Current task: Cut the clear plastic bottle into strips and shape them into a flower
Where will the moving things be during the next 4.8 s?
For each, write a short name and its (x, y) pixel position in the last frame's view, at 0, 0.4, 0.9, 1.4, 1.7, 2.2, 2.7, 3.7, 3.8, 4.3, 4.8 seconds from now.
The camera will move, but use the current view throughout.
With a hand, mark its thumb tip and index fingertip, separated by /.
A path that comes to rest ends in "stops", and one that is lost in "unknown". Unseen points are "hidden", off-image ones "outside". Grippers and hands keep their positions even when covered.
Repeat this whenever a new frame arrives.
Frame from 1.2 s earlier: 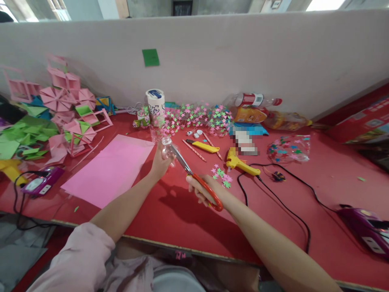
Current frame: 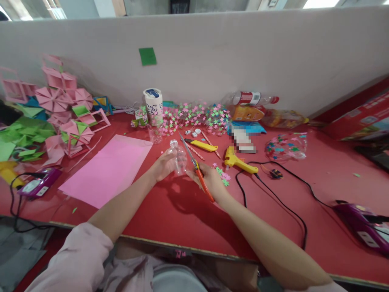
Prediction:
clear plastic bottle top: (178, 157) (178, 157) (162, 149) (154, 147) (153, 148) (157, 148) (156, 147) (158, 147) (158, 146) (160, 149) (164, 151)
scissors with red and yellow handles: (197, 168) (201, 166) (193, 169) (188, 178) (188, 179) (186, 178) (186, 178) (187, 176) stops
left hand: (177, 153)/(180, 150) (179, 152)/(180, 151) (169, 146)/(163, 144) (160, 140)/(156, 142) (159, 140)/(155, 142) (162, 142)/(155, 143) (161, 142)/(155, 142) (161, 143)/(154, 141) (161, 143)/(153, 141) (165, 145)/(159, 145) (169, 148)/(163, 146)
right hand: (184, 169)/(198, 176) (188, 166)/(200, 174) (181, 177)/(196, 183) (178, 186)/(192, 193) (178, 187)/(195, 193) (175, 182)/(189, 193) (177, 181)/(190, 192) (177, 181)/(191, 191) (177, 180)/(191, 191) (178, 179)/(191, 190) (179, 176)/(189, 190)

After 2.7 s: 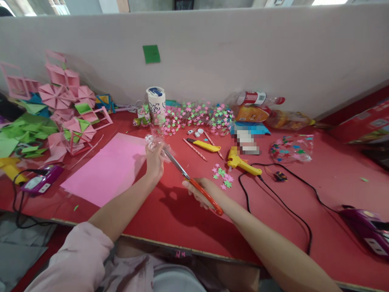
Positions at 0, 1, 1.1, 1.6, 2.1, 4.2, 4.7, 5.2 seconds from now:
clear plastic bottle top: (159, 146) (160, 146) (160, 146) (162, 148) (166, 150) (166, 148) (164, 150) (176, 153)
scissors with red and yellow handles: (188, 178) (189, 176) (189, 176) (189, 175) (191, 175) (193, 174) (190, 175) (204, 165)
left hand: (164, 141)/(157, 142) (164, 142)/(156, 140) (163, 142)/(156, 140) (167, 144)/(161, 144) (172, 148)/(165, 146) (171, 147)/(164, 139) (167, 145)/(160, 142) (177, 149)/(176, 146)
right hand: (179, 182)/(192, 193) (179, 181)/(193, 191) (179, 180)/(193, 191) (180, 179)/(193, 191) (181, 177)/(191, 191) (181, 177)/(197, 190) (180, 179)/(190, 192) (188, 169)/(199, 177)

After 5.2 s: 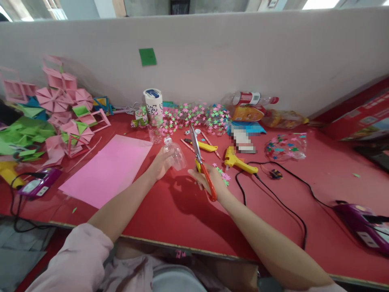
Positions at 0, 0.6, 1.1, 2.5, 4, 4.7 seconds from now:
clear plastic bottle top: (174, 153) (180, 159) (176, 163) (157, 148) (161, 148) (164, 150)
scissors with red and yellow handles: (201, 165) (200, 166) (193, 172) (188, 174) stops
left hand: (175, 149)/(174, 146) (183, 157)/(181, 154) (181, 157)/(178, 155) (161, 141)/(157, 139) (167, 144)/(160, 141) (170, 146)/(164, 142)
right hand: (185, 169)/(197, 176) (189, 168)/(201, 173) (185, 176)/(196, 179) (178, 178)/(191, 189) (179, 176)/(189, 189) (179, 174)/(188, 188)

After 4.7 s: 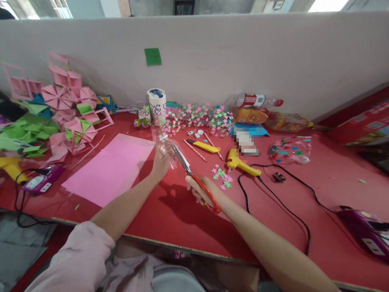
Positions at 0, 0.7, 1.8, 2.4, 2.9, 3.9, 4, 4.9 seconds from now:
clear plastic bottle top: (167, 150) (169, 150) (169, 147) (169, 148) (180, 156) (182, 163) stops
scissors with red and yellow handles: (191, 174) (192, 172) (193, 172) (198, 168) (200, 167) (209, 163) (210, 163) (196, 171)
left hand: (173, 147)/(166, 142) (176, 148)/(168, 143) (174, 151)/(168, 137) (164, 139)/(169, 140) (178, 154)/(180, 149) (185, 156)/(185, 157) (186, 158)/(184, 157) (185, 161)/(184, 158)
right hand: (182, 175)/(190, 189) (184, 174)/(193, 188) (182, 176)/(195, 188) (186, 169)/(196, 181) (185, 170)/(196, 178) (200, 169)/(205, 172) (199, 169)/(205, 171) (191, 176)/(201, 179)

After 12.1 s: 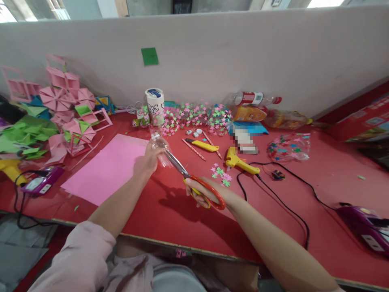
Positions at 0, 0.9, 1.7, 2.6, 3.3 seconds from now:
right hand: (183, 179)/(190, 194) (184, 177)/(191, 192) (182, 178)/(191, 193) (185, 172)/(190, 190) (186, 171)/(189, 192)

